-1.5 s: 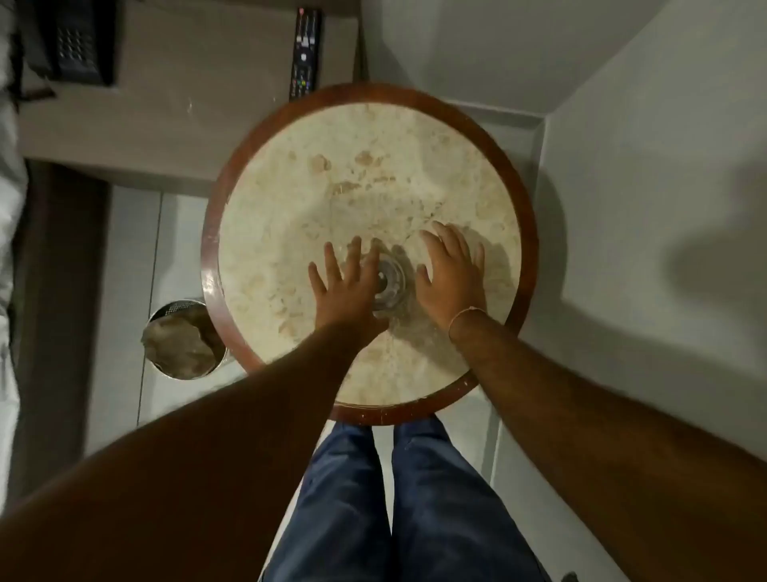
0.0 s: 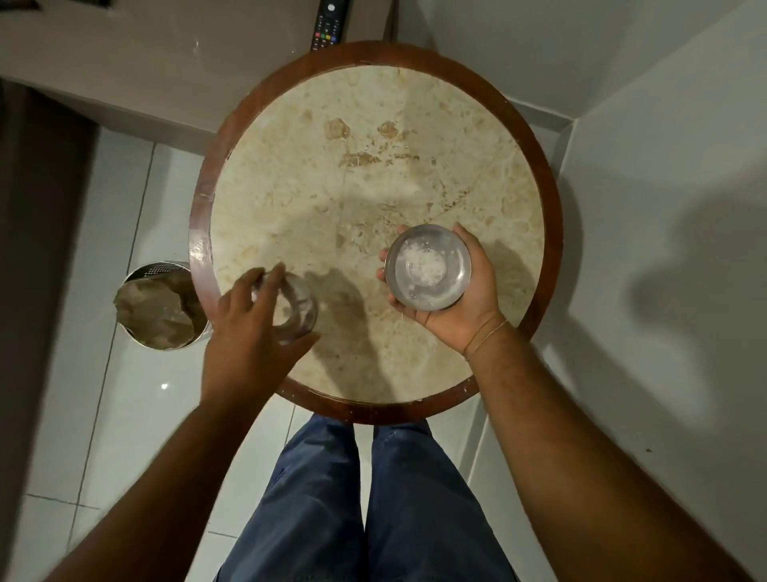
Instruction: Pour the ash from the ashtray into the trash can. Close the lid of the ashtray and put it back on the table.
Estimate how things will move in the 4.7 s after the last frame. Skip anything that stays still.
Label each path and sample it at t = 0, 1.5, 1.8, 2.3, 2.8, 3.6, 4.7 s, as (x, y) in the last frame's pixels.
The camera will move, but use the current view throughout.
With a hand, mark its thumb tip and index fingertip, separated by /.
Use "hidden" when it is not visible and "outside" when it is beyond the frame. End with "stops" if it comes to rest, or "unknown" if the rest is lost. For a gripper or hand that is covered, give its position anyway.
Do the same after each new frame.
steel ashtray bowl: (428, 266) (32, 342) (66, 347) (58, 342) (84, 344) (188, 367) (389, 270)
ring-shaped steel ashtray lid: (284, 306) (116, 500) (104, 495) (121, 479) (119, 467) (165, 375) (386, 267)
left hand: (317, 341)/(278, 265) (137, 482)/(88, 489) (121, 477)/(76, 488) (136, 462)/(97, 469) (137, 453)/(94, 456) (203, 392)/(145, 326) (410, 291)/(379, 224)
right hand: (452, 230)/(401, 239) (28, 368)/(23, 326) (50, 369)/(47, 320) (52, 365)/(37, 311) (76, 372)/(72, 327) (181, 332)/(172, 351) (440, 233)/(439, 228)

